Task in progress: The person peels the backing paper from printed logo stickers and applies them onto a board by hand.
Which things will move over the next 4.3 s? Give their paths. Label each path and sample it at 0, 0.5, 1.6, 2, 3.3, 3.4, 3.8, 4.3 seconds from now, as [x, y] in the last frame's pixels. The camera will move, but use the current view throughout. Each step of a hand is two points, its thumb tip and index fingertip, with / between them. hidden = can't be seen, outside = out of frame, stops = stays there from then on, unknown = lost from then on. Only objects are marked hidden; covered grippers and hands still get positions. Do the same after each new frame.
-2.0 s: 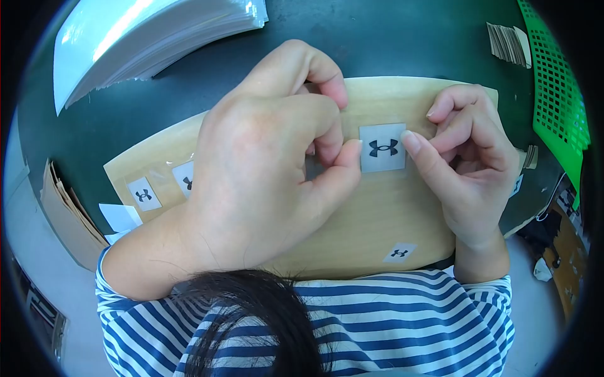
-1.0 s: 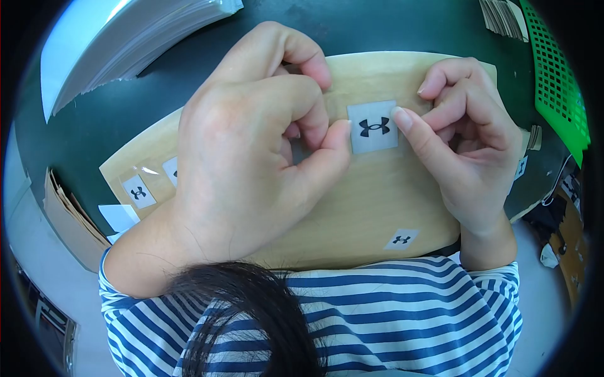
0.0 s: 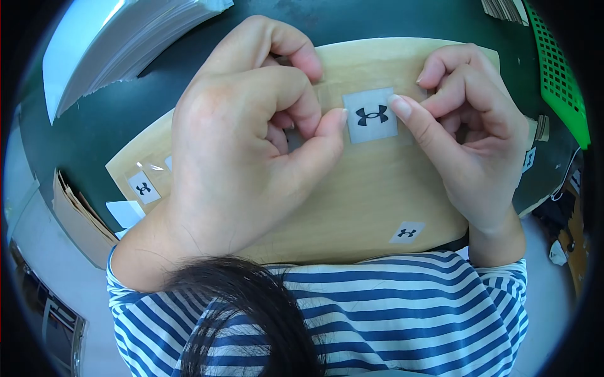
translucent black-logo sticker: [371, 115] [372, 115] [386, 109] [388, 101] [386, 119] [384, 117] [387, 116] [383, 105]
left hand: [334, 123]/[305, 140] [325, 122]/[299, 137] [348, 156]/[382, 134] [353, 161]/[389, 133] [395, 123]/[364, 135] [394, 124]/[368, 129] [383, 130]/[383, 90] [371, 131]/[365, 112]

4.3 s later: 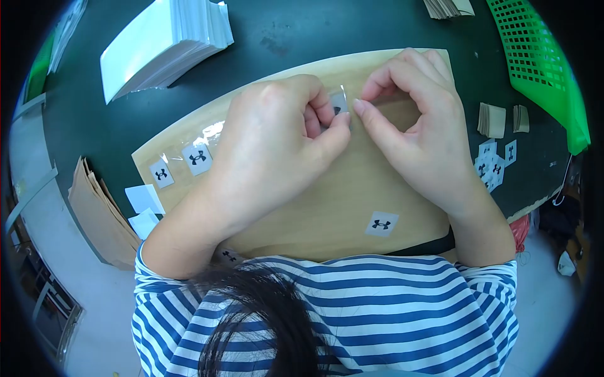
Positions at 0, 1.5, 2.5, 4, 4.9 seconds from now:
left hand: [332, 127]/[325, 113] [330, 121]/[326, 119] [329, 121]/[324, 118] [347, 184]/[351, 110] [340, 203]/[345, 110]
right hand: [374, 104]/[371, 96] [362, 100]/[353, 55] [364, 106]/[354, 57] [403, 151]/[404, 112] [401, 224]/[390, 203]

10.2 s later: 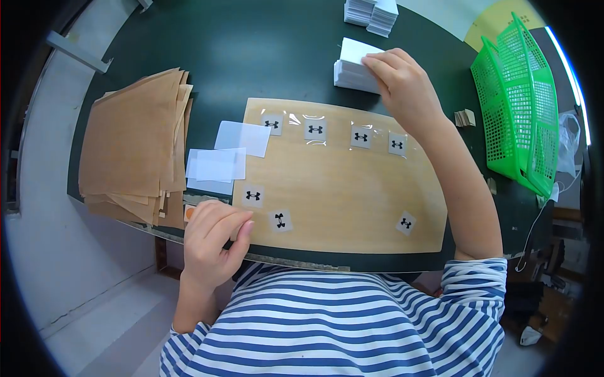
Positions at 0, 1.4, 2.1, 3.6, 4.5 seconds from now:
white backing sheet: [360, 53] [325, 263] [400, 261] [361, 236] [353, 256]
small brown paper square: hidden hidden [474, 179] [426, 153] [426, 153]
left hand: [248, 223]/[250, 215] [332, 232]/[339, 237] [389, 270]/[404, 260] [369, 240]/[367, 245] [373, 244]/[368, 247]
right hand: [372, 69]/[366, 63] [365, 284]/[362, 278] [480, 191]/[480, 181] [397, 231]/[401, 204] [376, 244]/[375, 236]

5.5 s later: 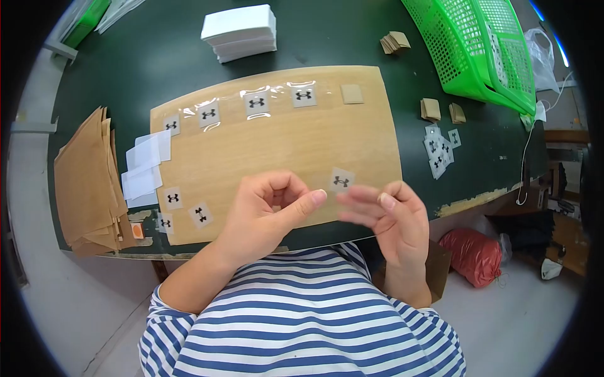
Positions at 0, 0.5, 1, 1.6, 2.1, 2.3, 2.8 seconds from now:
translucent black-logo sticker: [341, 181] [343, 179] [343, 180] [348, 180] [354, 84] [354, 88] [351, 89]
left hand: [323, 202]/[317, 205] [324, 177]/[315, 185] [325, 177]/[313, 185] [328, 179]/[316, 189] [334, 88]/[325, 89] [334, 96]/[327, 96] [333, 95]/[325, 93]
right hand: [386, 195]/[385, 199] [362, 186]/[370, 191] [363, 185]/[370, 192] [371, 178]/[380, 183] [370, 86]/[380, 87] [366, 89]/[378, 88] [366, 95]/[377, 91]

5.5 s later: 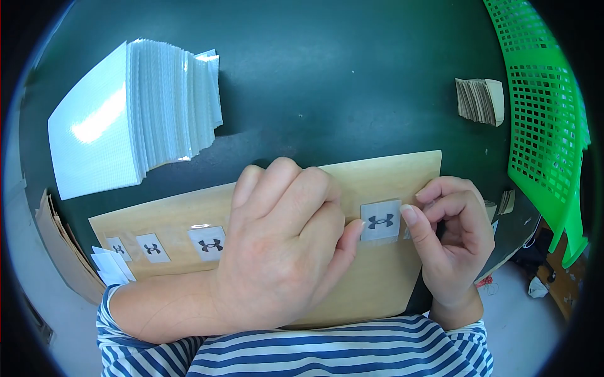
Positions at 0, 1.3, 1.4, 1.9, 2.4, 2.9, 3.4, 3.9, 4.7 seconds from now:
small brown paper square: hidden hidden hidden hidden hidden hidden [475, 299] [480, 229] [128, 315]
right hand: [403, 214]/[423, 219] [404, 212]/[421, 221] [404, 212]/[421, 221] [417, 203]/[432, 211] [448, 205]/[451, 201] [102, 275]/[57, 263] [417, 305]/[438, 303] [478, 237]/[485, 220] [150, 306]/[135, 303]

